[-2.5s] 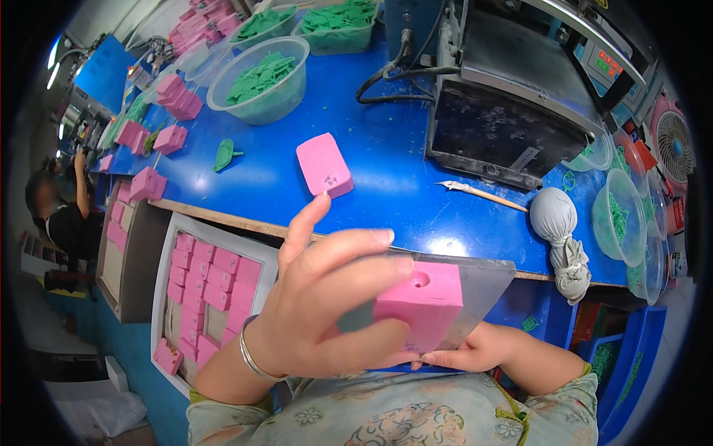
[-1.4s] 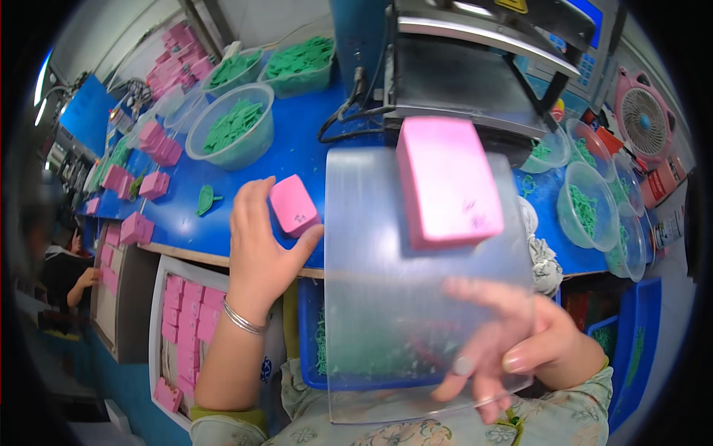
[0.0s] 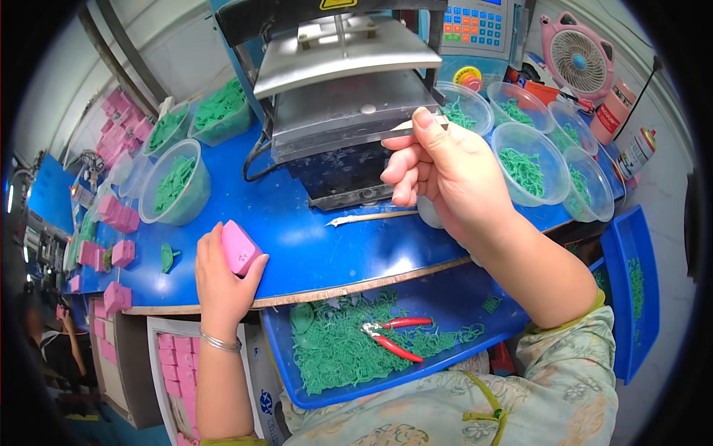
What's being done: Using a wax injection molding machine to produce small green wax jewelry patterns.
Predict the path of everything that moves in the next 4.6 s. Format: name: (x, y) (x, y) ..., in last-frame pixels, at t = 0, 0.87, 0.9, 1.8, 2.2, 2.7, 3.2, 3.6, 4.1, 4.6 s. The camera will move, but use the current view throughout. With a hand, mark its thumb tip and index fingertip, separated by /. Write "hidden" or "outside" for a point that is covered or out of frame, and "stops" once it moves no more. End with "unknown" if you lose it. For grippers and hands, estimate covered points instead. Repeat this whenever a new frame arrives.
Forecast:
clear plastic plate: (351, 111) (346, 117) (341, 124) hidden hidden hidden hidden hidden hidden hidden
pink rubber mold block: (238, 248) (238, 249) (239, 247) (199, 402) (206, 395) stops
pink rubber mold with yellow cavity: hidden hidden hidden hidden hidden (209, 406) (329, 385) (328, 366) (342, 356) (336, 358)
left hand: (259, 260)/(218, 225) (259, 267)/(201, 221) (259, 264)/(203, 219) (227, 400)/(207, 394) (217, 407)/(206, 396) (219, 421)/(200, 405) (308, 402)/(333, 357) (336, 379)/(328, 341) (372, 390)/(353, 317) (353, 370)/(354, 320)
right hand: (422, 108)/(389, 144) (409, 101)/(381, 140) (409, 100)/(380, 138) (373, 251)/(375, 248) (372, 251)/(373, 248) (389, 310)/(385, 303) (325, 406)/(346, 367) (337, 372)/(347, 361) (345, 377)/(356, 366) (348, 378)/(370, 372)

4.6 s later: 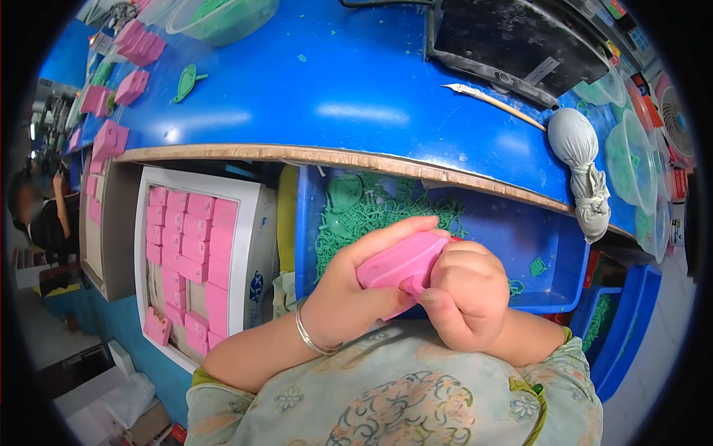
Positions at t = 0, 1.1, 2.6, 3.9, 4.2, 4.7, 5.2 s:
pink rubber mold with yellow cavity: (399, 265) (409, 266) (344, 242) (376, 258) (369, 261) (363, 257) (376, 247)
pink mold insert with yellow tip: (414, 283) (483, 159) stops
green wax ring pattern: hidden hidden (337, 204) (396, 260) (390, 257) (381, 237) (390, 256)
left hand: (427, 294)/(427, 221) (424, 318)/(395, 206) (247, 192)/(354, 210) (340, 189)/(392, 211) (336, 189)/(395, 221) (314, 185)/(394, 223) (331, 190)/(382, 211)
right hand: (410, 301)/(438, 300) (430, 269)/(446, 238) (398, 307)/(405, 328) (410, 265)/(409, 246) (420, 246)/(414, 241) (406, 232)/(419, 260) (395, 247)/(406, 245)

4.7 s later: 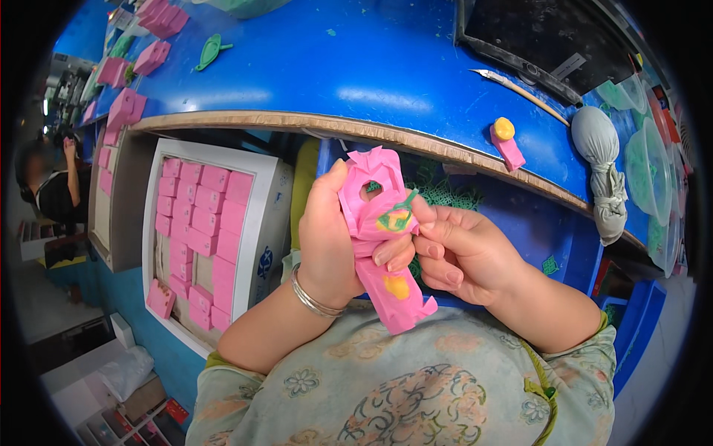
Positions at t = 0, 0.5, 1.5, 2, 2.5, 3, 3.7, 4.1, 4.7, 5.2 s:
pink rubber mold with yellow cavity: (381, 232) (395, 222) (394, 215) (408, 223) (402, 218) (400, 213) (333, 57) (346, 59) stops
green wax ring pattern: (400, 214) (408, 233) (409, 227) (409, 240) (411, 233) (421, 238) (469, 164) (445, 193) (422, 214) (437, 229)
left hand: (335, 157)/(414, 201) (352, 162)/(402, 188) (389, 179)/(405, 169) (401, 183)/(418, 174) (390, 187)/(409, 167) (407, 210)/(395, 158) (354, 78)/(304, 30) (457, 224)/(441, 162) (435, 232)/(435, 221) (445, 246)/(437, 230)
right hand: (426, 211)/(436, 241) (414, 224)/(425, 224) (452, 219)/(451, 183) (424, 253)/(424, 234) (427, 244)/(435, 233) (439, 253)/(435, 225) (500, 195)/(462, 152) (477, 220)/(460, 161) (446, 244)/(435, 216) (462, 237)/(456, 224)

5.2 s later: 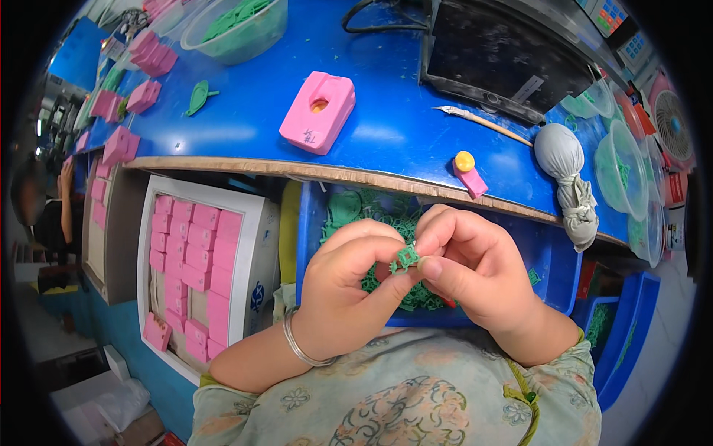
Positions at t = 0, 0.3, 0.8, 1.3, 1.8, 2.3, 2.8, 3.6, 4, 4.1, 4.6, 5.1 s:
green wax ring pattern: (405, 259) (407, 261) (408, 258) (411, 258) (409, 254) (407, 247) (416, 253) (422, 257) (425, 256) (425, 256) (424, 230) (658, 172)
left hand: (417, 273)/(408, 259) (419, 276)/(411, 263) (421, 276)/(416, 261) (419, 278)/(416, 264) (423, 274)/(418, 259) (415, 269)/(420, 253) (411, 273)/(410, 255) (421, 282)/(425, 237) (411, 276)/(413, 258) (410, 276)/(411, 258) (421, 296)/(412, 266) (331, 157)/(286, 91)
right hand: (426, 264)/(420, 253) (428, 262)/(416, 256) (428, 262)/(415, 256) (425, 261)/(420, 259) (431, 255)/(422, 254) (431, 254)/(417, 247) (425, 262)/(426, 250) (425, 265)/(428, 258) (429, 258)/(425, 251) (428, 258)/(423, 250) (441, 234)/(439, 239) (658, 189)/(663, 180)

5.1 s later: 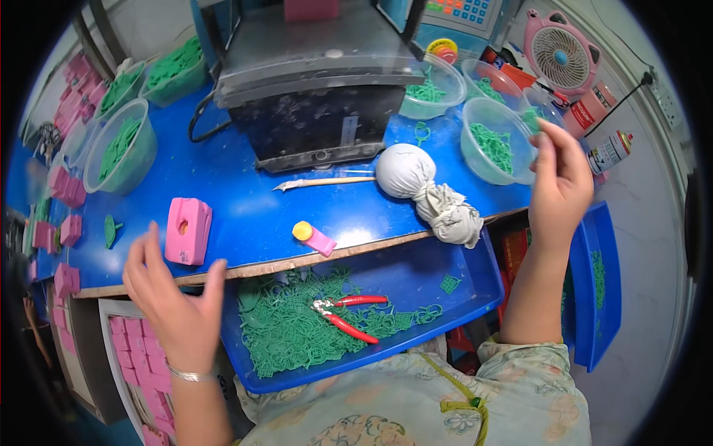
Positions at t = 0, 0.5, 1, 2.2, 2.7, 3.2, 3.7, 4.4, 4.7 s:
pink rubber mold with yellow cavity: (188, 231) (278, 319) (231, 337) (279, 357) (311, 352) (305, 348) (305, 353) (328, 378) (323, 348)
pink mold insert with yellow tip: (313, 237) (313, 237) (313, 237) (313, 237) (313, 237) (319, 244) (297, 330) hidden hidden
tied gray cloth powder pouch: (426, 192) (426, 192) (426, 192) (406, 194) (416, 194) stops
left hand: (207, 262)/(151, 229) (298, 343)/(265, 296) (180, 301)/(214, 295) (282, 367)/(285, 335) (316, 358)/(310, 318) (299, 340)/(283, 309) (288, 341)/(286, 310) (336, 375)/(323, 350) (325, 355)/(307, 335)
right hand: (538, 138)/(541, 124) (324, 252)/(334, 222) (347, 344)/(325, 322) (392, 251)/(391, 223) (298, 349)/(289, 320) (329, 245)/(333, 228) (322, 344)/(306, 329) (286, 340)/(308, 350) (304, 334)/(320, 309)

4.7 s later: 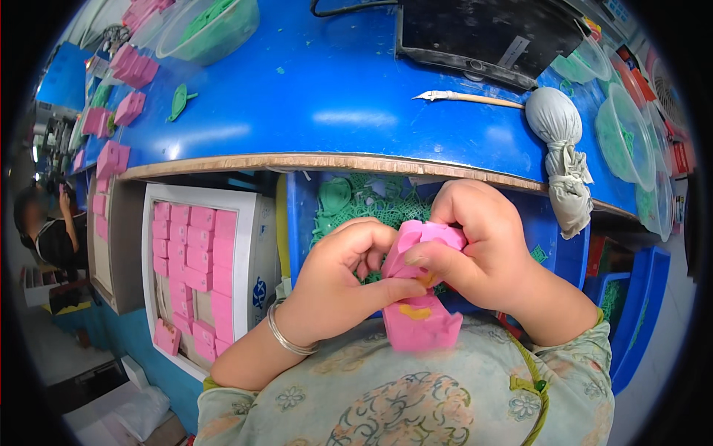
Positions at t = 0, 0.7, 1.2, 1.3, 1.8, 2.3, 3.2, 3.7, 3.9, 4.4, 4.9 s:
clear plastic plate: hidden hidden hidden hidden hidden hidden hidden outside outside (441, 238) (410, 213)
pink rubber mold block: hidden hidden hidden hidden hidden hidden hidden hidden hidden (451, 122) (273, 78)
pink rubber mold with yellow cavity: (421, 281) (409, 266) (391, 277) (392, 276) (416, 253) (409, 254) (399, 253) (294, 123) (306, 132) (379, 151) (351, 172)
pink mold insert with yellow tip: hidden hidden (389, 262) (391, 261) (412, 247) (404, 255) hidden hidden hidden hidden hidden
left hand: (425, 290)/(409, 261) (405, 261)/(388, 225) (391, 231)/(390, 215) (394, 233)/(395, 216) (399, 260)/(385, 216) (387, 254)/(383, 215) (408, 287)/(407, 210) (312, 181)/(290, 81) (312, 185)/(296, 95) (389, 217)/(332, 43) (354, 213)/(307, 119)
right hand: (411, 258)/(440, 234) (394, 279)/(390, 229) (389, 294)/(388, 258) (390, 289)/(389, 254) (421, 229)/(414, 207) (408, 251)/(417, 220) (411, 279)/(413, 219) (617, 19)/(549, 11) (603, 27)/(550, 28) (490, 285)/(428, 199) (421, 304)/(376, 244)

